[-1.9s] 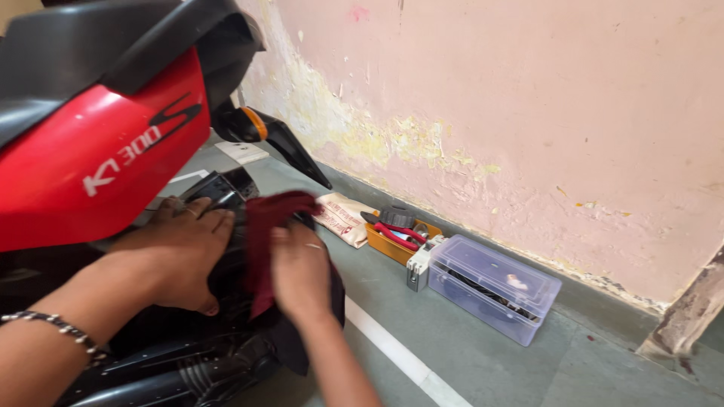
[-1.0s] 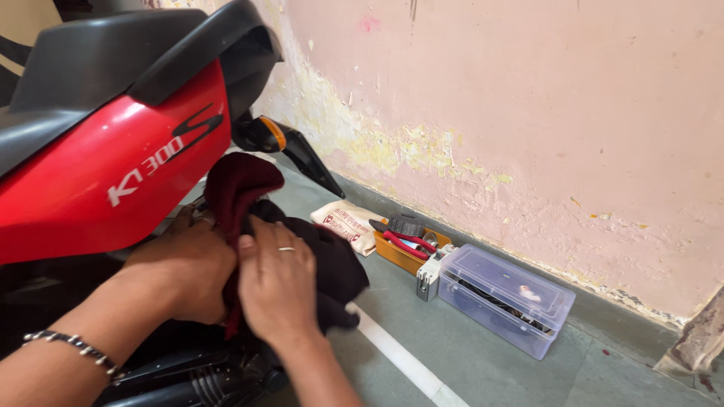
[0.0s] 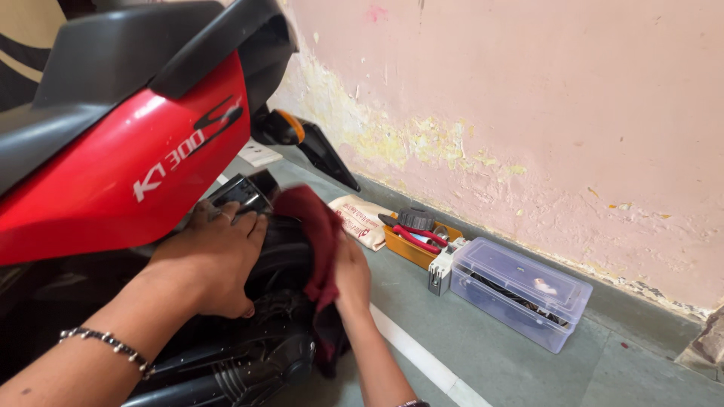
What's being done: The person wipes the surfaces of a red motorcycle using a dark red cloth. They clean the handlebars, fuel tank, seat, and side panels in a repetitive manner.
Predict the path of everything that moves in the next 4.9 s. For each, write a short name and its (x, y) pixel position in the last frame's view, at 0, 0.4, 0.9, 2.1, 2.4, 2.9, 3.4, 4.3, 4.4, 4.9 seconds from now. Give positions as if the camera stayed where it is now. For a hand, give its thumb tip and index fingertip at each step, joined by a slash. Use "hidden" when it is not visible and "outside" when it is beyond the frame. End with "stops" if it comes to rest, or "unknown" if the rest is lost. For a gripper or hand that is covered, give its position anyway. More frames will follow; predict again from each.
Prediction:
dark red and black cloth: (321, 260) (302, 240) (329, 269) (294, 239) (300, 245) (286, 316) (246, 360) outside outside outside
left hand: (243, 314)/(253, 217) (239, 309)/(241, 227) (242, 303)/(258, 212) (245, 300)/(256, 222) (264, 271)/(271, 197) (290, 370)/(286, 311) outside/(134, 370) outside outside outside
right hand: (344, 233)/(334, 241) (272, 226)/(269, 219) (348, 231)/(328, 235) (287, 211)/(297, 206) (309, 217)/(318, 212) (237, 357)/(250, 310) outside/(182, 358) outside outside outside

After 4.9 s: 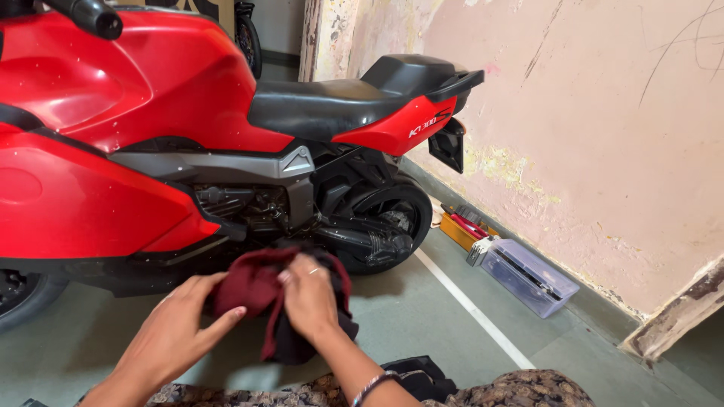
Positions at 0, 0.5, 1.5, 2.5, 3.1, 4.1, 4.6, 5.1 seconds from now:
dark red and black cloth: (283, 300) (292, 282) (270, 285) (191, 231) outside outside outside outside
left hand: (244, 308)/(225, 269) (274, 324)/(274, 249) (208, 264)/(211, 252) (174, 292)/(124, 226) outside outside outside outside
right hand: (279, 274)/(288, 271) (279, 259)/(310, 241) (246, 292)/(251, 253) (190, 258)/(191, 187) outside outside outside outside

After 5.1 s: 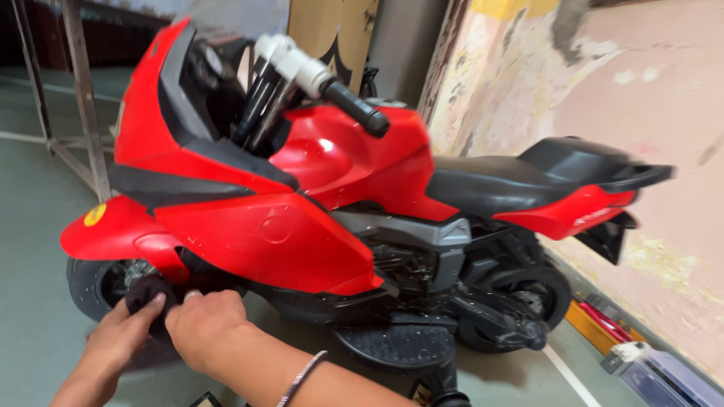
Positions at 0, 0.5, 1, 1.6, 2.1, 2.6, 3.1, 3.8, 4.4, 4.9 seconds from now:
dark red and black cloth: (150, 303) (242, 289) (273, 267) (388, 267) (367, 286) (392, 298) (435, 307) (319, 247) (175, 169) (215, 182)
left hand: (162, 297)/(152, 296) (261, 218)/(262, 215) (295, 145)/(281, 118) (364, 277)/(333, 294) (316, 208)/(311, 204) (426, 217)/(382, 193) (420, 183)/(414, 214) (240, 154)/(230, 154) (158, 75)/(129, 52) (211, 86)/(160, 80)
right hand: (189, 337)/(182, 319) (269, 251)/(278, 231) (322, 154)/(318, 156) (428, 124)/(413, 150) (460, 165)/(486, 170) (440, 241)/(438, 223) (456, 168)/(466, 194) (401, 169)/(388, 155) (147, 140)/(218, 79) (176, 183)/(214, 124)

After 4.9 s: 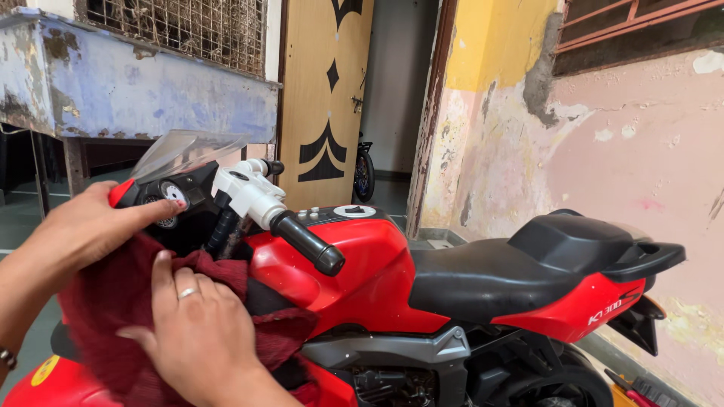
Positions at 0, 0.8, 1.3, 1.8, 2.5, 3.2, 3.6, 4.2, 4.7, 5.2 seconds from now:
dark red and black cloth: (170, 322) (157, 305) (172, 311) (174, 311) (176, 313) (205, 324) (205, 329) (235, 340) (295, 318) (348, 250)
left hand: (175, 210)/(128, 208) (153, 180)/(149, 189) (150, 178)/(148, 185) (151, 179)/(143, 185) (148, 181)/(137, 180) (166, 225)/(110, 177) (164, 234)/(95, 187) (165, 257)/(96, 209) (229, 270)/(210, 253) (293, 253)/(270, 260)
right hand: (121, 335)/(170, 257) (100, 274)/(192, 242) (140, 259)/(177, 247) (146, 264)/(175, 261) (149, 260)/(182, 262) (156, 273)/(186, 264) (151, 294)/(181, 270) (203, 332)/(193, 279) (284, 301)/(257, 266) (342, 213)/(338, 193)

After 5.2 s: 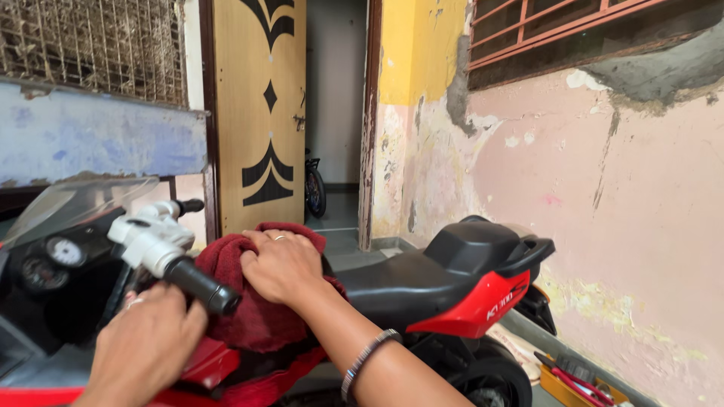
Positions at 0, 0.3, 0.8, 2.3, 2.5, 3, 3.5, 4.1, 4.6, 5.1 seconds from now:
dark red and black cloth: (260, 288) (253, 283) (262, 289) (316, 293) (344, 310) (344, 299) (343, 312) (346, 327) (356, 305) (347, 308)
left hand: (198, 301)/(177, 310) (204, 317)/(199, 296) (218, 279)/(218, 262) (309, 282)/(283, 242) (329, 261)/(304, 249) (313, 228)/(299, 251) (304, 244)/(305, 246) (293, 239)/(287, 241) (294, 245)/(286, 248) (305, 244)/(304, 253)
right hand: (249, 253)/(248, 231) (247, 240)/(252, 225) (251, 274)/(248, 264) (318, 258)/(322, 243) (338, 298)/(344, 283) (325, 262)/(331, 276) (317, 262)/(326, 279) (326, 312)/(336, 278) (328, 261)/(337, 272) (318, 260)/(334, 270)

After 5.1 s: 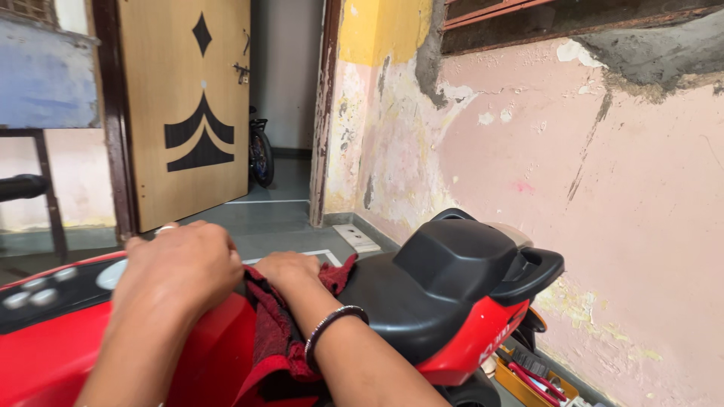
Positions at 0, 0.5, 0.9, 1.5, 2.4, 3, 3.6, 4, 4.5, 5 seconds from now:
dark red and black cloth: (288, 328) (329, 355) (408, 354) (337, 314) (384, 336) (492, 333) (443, 261) (434, 268) (471, 315) (445, 287)
left hand: (220, 253)/(220, 263) (216, 252)/(211, 250) (239, 264)/(218, 264) (298, 280)/(274, 307) (294, 285)/(282, 295) (393, 286)/(383, 271) (405, 213)/(393, 229) (377, 214)/(370, 225) (367, 213)/(369, 223) (378, 223)/(378, 228)
right hand: (249, 264)/(274, 274) (294, 330)/(307, 297) (373, 337)/(396, 281) (308, 263)/(326, 258) (336, 290)/(345, 277) (473, 312)/(466, 256) (430, 212)/(437, 215) (426, 217)/(435, 219) (439, 302)/(434, 264) (415, 241)/(420, 218)

